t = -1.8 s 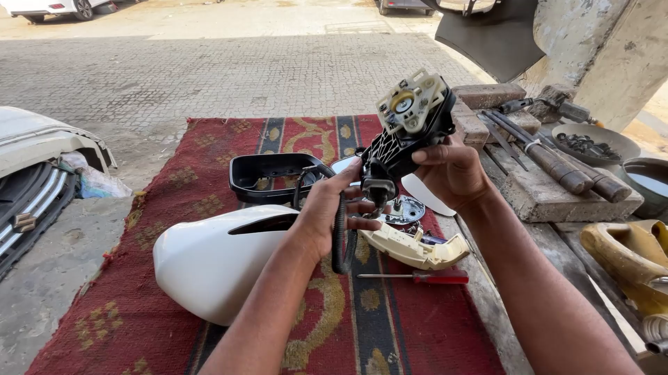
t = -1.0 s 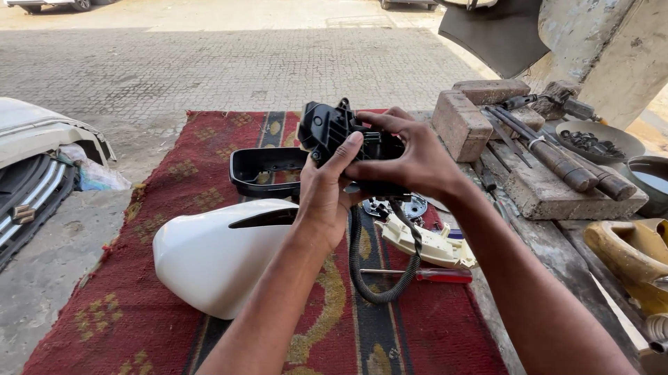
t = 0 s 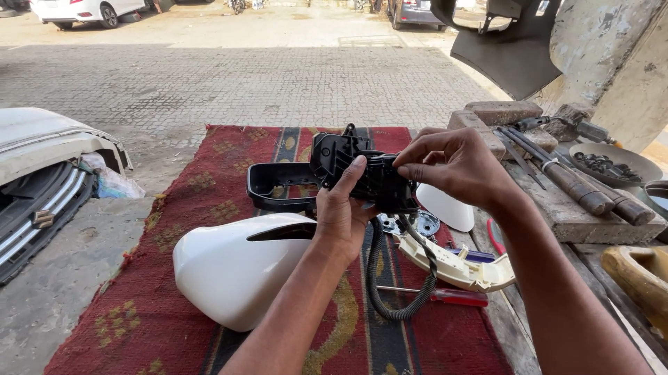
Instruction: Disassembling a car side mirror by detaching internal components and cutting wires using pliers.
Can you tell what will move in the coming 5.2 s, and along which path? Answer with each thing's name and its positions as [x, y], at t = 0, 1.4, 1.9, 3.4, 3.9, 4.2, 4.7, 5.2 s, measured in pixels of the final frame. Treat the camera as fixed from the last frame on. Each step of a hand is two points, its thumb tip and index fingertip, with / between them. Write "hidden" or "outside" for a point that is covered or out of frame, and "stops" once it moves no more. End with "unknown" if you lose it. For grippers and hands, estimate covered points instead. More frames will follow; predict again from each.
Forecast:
left hand: [364, 162]/[363, 161] [344, 160]/[352, 168] [343, 159]/[351, 165] [352, 163]/[355, 170] [350, 161]/[350, 173] [354, 164]/[352, 174] [352, 161]/[357, 166] [349, 161]/[355, 164]
right hand: [396, 174]/[394, 166] [381, 188]/[378, 171] [389, 177]/[380, 168] [381, 198]/[385, 183] [375, 190]/[383, 189] [378, 198]/[389, 197] [397, 162]/[398, 160] [416, 165]/[416, 170]

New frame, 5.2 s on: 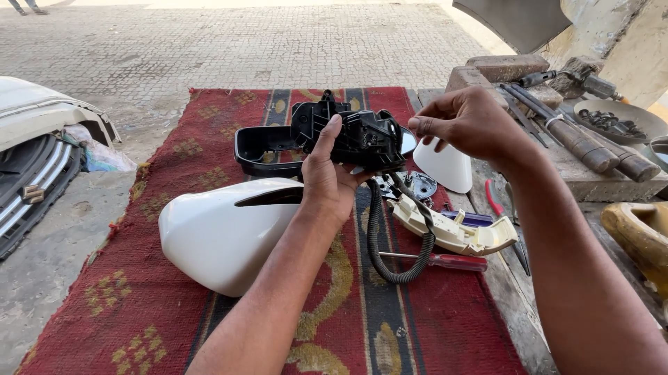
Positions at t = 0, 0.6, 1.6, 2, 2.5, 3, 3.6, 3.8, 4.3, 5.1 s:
needle-nose pliers with red and black handles: [511, 225] [514, 219] [530, 196] [539, 206] [505, 109] [440, 172] [432, 181] stops
left hand: [339, 120]/[346, 125] [337, 120]/[345, 122] [338, 118]/[344, 127] [334, 121]/[340, 131] [333, 120]/[339, 132] [330, 125]/[338, 129] [344, 138]/[347, 132] [347, 140]/[347, 134] [348, 136]/[338, 138] [354, 133]/[342, 134]
right hand: [411, 124]/[411, 129] [470, 193]/[486, 190] [519, 170]/[527, 159] [556, 218]/[541, 196] [489, 135]/[488, 130] [446, 197]/[440, 205] [432, 203]/[446, 214] [431, 216]/[443, 217] [425, 201]/[432, 204] [426, 200]/[439, 202]

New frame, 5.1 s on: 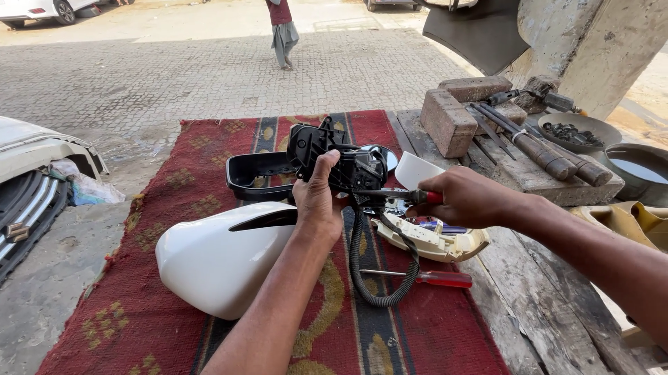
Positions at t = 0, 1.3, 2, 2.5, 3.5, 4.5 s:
needle-nose pliers with red and black handles: [414, 196] [414, 203] [412, 211] [404, 221] [403, 218] [399, 223]
left hand: [341, 153]/[330, 154] [330, 145]/[335, 149] [333, 147]/[335, 148] [329, 146]/[336, 148] [337, 140]/[324, 143] [328, 148]/[328, 143]
right hand: [411, 211]/[423, 212] [410, 220]/[431, 232] [407, 223]/[428, 239] [393, 238]/[413, 265] [411, 232]/[416, 229] [393, 240]/[413, 259]

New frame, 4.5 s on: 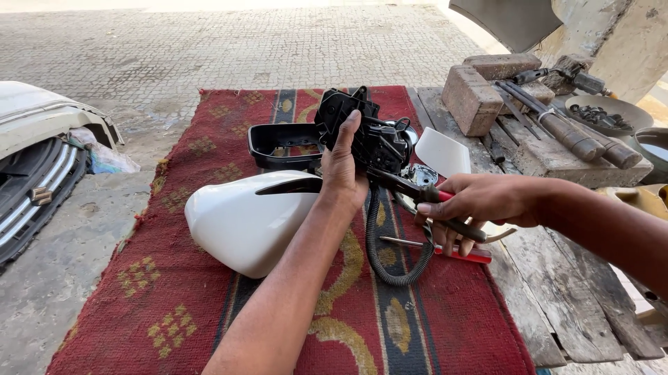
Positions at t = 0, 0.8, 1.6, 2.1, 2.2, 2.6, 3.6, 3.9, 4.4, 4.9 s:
black mirror motor assembly with corrugated cable: [363, 133] [363, 131] [360, 129] [362, 127] [361, 125] [350, 124] [356, 127] [351, 126] [361, 130] [389, 169]
needle-nose pliers with red and black handles: [426, 195] [422, 200] [415, 198] [420, 201] [420, 201] [412, 195] [418, 195] [416, 191] [453, 165] [486, 138]
small dark metal clip: hidden hidden hidden hidden hidden hidden hidden hidden [403, 122] [454, 88]
left hand: [358, 116]/[355, 113] [369, 110]/[350, 116] [353, 106]/[354, 111] [357, 104]/[357, 110] [358, 103]/[356, 109] [342, 99]/[340, 111] [347, 100]/[349, 109] [336, 100]/[341, 108] [357, 99]/[350, 114] [420, 138]/[389, 152]
right hand: [418, 211]/[437, 231] [438, 227]/[435, 218] [401, 215]/[411, 242] [405, 220]/[416, 242] [407, 221]/[415, 243] [406, 212]/[415, 219] [402, 211]/[411, 233] [395, 211]/[414, 231] [443, 181]/[454, 199] [462, 144]/[468, 167]

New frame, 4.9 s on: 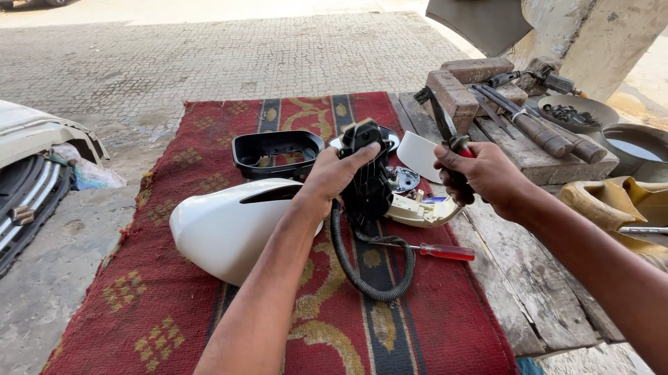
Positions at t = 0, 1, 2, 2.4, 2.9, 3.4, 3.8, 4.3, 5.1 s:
black mirror motor assembly with corrugated cable: [365, 175] [354, 186] stops
needle-nose pliers with red and black handles: [455, 142] [384, 147] [371, 147] [371, 147] [383, 147] [379, 150] [381, 155] stops
small dark metal clip: [423, 95] [339, 104] hidden hidden [355, 126] hidden hidden hidden [355, 124]
left hand: [392, 144]/[366, 158] [338, 109]/[338, 111] [353, 119]/[346, 129] [351, 121]/[348, 128] [351, 128]/[353, 132] [345, 125]/[347, 130] [351, 126]/[353, 132] [351, 129]/[352, 133] [347, 126]/[351, 139]
right hand: [433, 148]/[441, 170] [373, 165]/[386, 170] [347, 153]/[364, 167] [355, 151]/[366, 166] [368, 156]/[375, 175] [361, 156]/[371, 173] [365, 163]/[375, 172] [363, 159]/[373, 174] [366, 165]/[370, 164]

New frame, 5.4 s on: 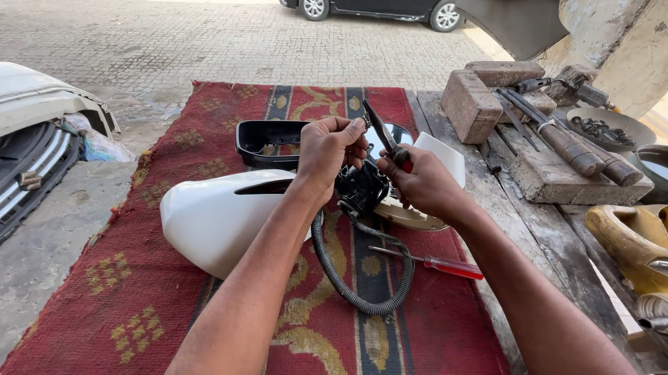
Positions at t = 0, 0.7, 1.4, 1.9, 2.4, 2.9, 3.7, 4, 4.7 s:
left hand: [360, 119]/[363, 130] [362, 123]/[370, 133] [364, 124]/[368, 134] [369, 122]/[372, 134] [374, 125]/[376, 136] [365, 126]/[370, 140] [368, 128]/[362, 130] [376, 134]/[369, 133] [373, 126]/[375, 131]
right hand: [376, 159]/[384, 175] [378, 163]/[387, 179] [385, 151]/[382, 161] [385, 150]/[384, 150] [381, 158]/[379, 153] [378, 166]/[380, 161] [382, 159]/[384, 155] [382, 157]/[383, 157] [383, 160]/[386, 152]

